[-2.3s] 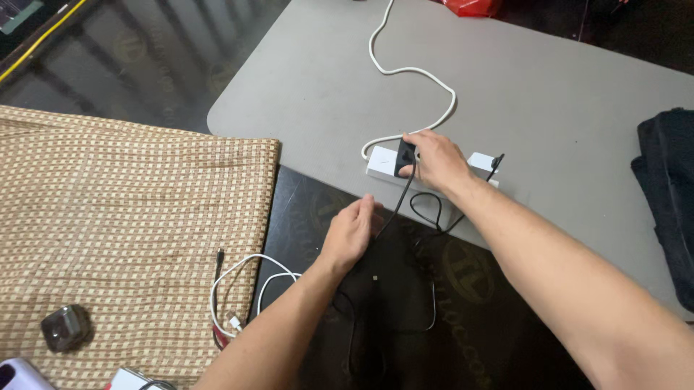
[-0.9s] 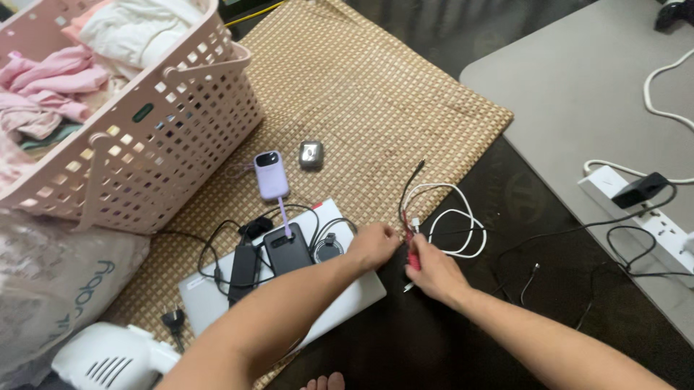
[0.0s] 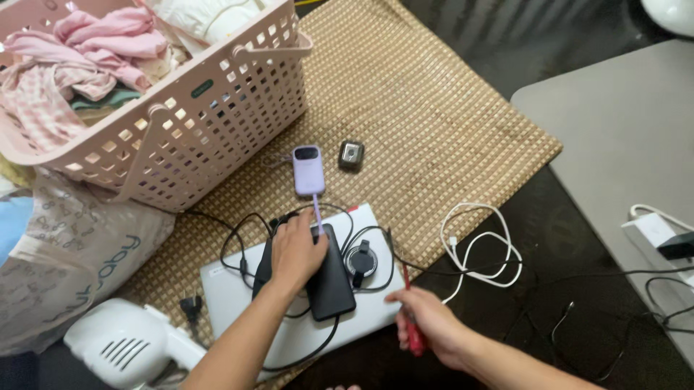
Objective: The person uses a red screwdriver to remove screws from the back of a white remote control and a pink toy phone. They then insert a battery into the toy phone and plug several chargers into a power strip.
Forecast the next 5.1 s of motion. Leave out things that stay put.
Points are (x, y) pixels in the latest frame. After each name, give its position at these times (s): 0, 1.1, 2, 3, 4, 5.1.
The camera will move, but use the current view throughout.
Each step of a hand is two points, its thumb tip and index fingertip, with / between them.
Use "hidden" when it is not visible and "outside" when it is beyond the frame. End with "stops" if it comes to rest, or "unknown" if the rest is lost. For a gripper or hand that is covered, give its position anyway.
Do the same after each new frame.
red screwdriver: (412, 325) (471, 288) (593, 340) hidden hidden hidden
black power bank: (329, 276) (395, 250) (512, 216) (356, 184) (454, 163) (461, 165)
black charging cable: (466, 271) (466, 271) (466, 271) (470, 191) (497, 215) (485, 215)
left hand: (324, 234)/(310, 207) (380, 223)/(407, 225) (554, 213)/(528, 222) (351, 173)/(354, 175) (454, 154)/(456, 159) (463, 157)/(464, 161)
right hand: (402, 286)/(392, 296) (446, 244)/(436, 262) (575, 360)/(575, 331) (420, 247)/(406, 218) (517, 224)/(516, 229) (510, 224)/(508, 231)

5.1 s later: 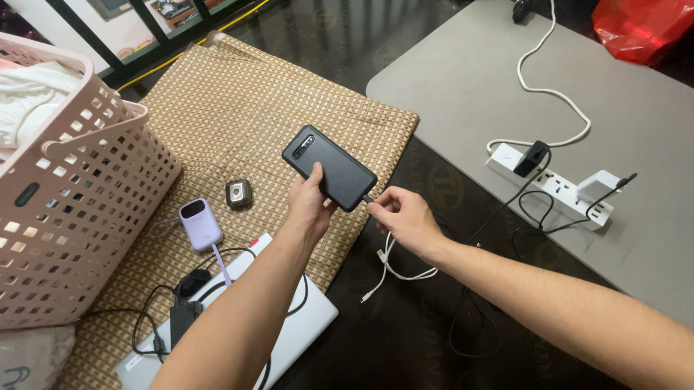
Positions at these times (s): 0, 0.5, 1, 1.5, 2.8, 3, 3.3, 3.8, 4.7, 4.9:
red screwdriver: hidden (491, 294) (484, 287) (523, 284) (307, 262) (314, 249) (323, 241) (308, 280) (315, 260) (320, 273)
black power bank: (330, 168) (334, 162) (319, 186) (332, 189) stops
black charging cable: (371, 202) (375, 199) (414, 203) stops
black laptop power adapter: (184, 321) (184, 321) (184, 321) hidden (161, 328) (185, 329) (236, 330) (298, 287) (286, 270) (286, 270)
round black and silver gadget: (278, 295) (278, 295) (278, 295) (278, 295) (309, 261) (315, 247) (335, 219) stops
left hand: (316, 163)/(322, 166) (326, 160)/(331, 164) (319, 190)/(316, 189) (332, 209)/(328, 217) (184, 320)/(138, 321) (207, 330)/(166, 335) (240, 316)/(218, 319) (281, 291)/(289, 275) (237, 340)/(233, 305) (226, 327)/(204, 305)
right hand: (369, 206)/(374, 212) (379, 201)/(380, 205) (465, 281)/(475, 274) (532, 301)/(537, 283) (299, 266)/(301, 258) (305, 252)/(314, 247) (319, 245)/(326, 238) (297, 288)/(303, 286) (313, 271)/(310, 266) (323, 286)/(317, 281)

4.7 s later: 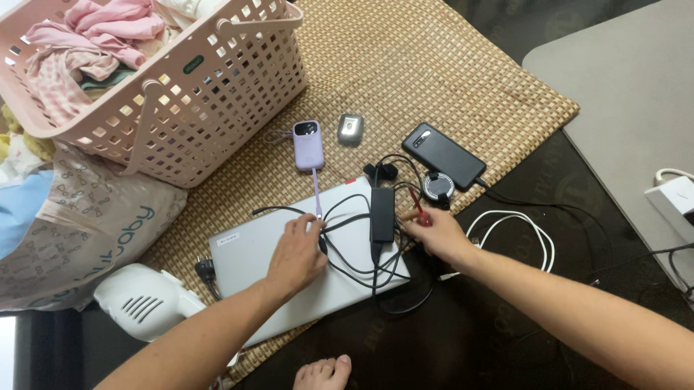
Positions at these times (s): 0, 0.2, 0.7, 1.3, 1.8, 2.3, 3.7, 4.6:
red screwdriver: (423, 217) (422, 231) (422, 239) (450, 241) (489, 225) (533, 228) (474, 284) (515, 253)
black laptop power adapter: (382, 214) (382, 214) (382, 214) (381, 207) (384, 207) (413, 177) (522, 215) (481, 240)
left hand: (317, 256)/(323, 225) (310, 241)/(296, 213) (344, 221)/(335, 216) (395, 229)/(407, 220) (399, 211)/(365, 193) (444, 190)/(433, 169) (538, 217)/(536, 211) (469, 237)/(471, 222)
right hand: (406, 226)/(402, 219) (409, 244)/(403, 236) (409, 245)/(401, 243) (435, 220)/(423, 228) (468, 224)/(460, 220) (527, 247)/(518, 235) (476, 304)/(475, 286) (499, 261)/(495, 254)

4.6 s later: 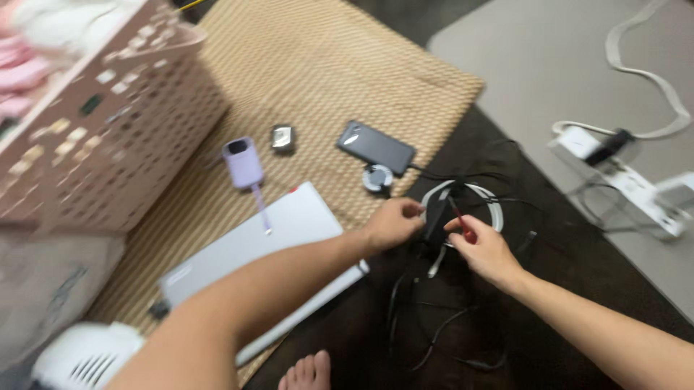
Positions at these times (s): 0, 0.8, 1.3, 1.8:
red screwdriver: (464, 227) (303, 248) (354, 186) (581, 163)
black power cord with plug: (158, 311) (169, 342) (305, 164) (574, 141)
left hand: (422, 222)/(422, 207) (174, 340)/(172, 341) (303, 187)/(300, 183) (513, 228)/(521, 198)
right hand: (452, 238)/(448, 232) (302, 263)/(294, 263) (337, 186)/(337, 197) (549, 161)/(550, 179)

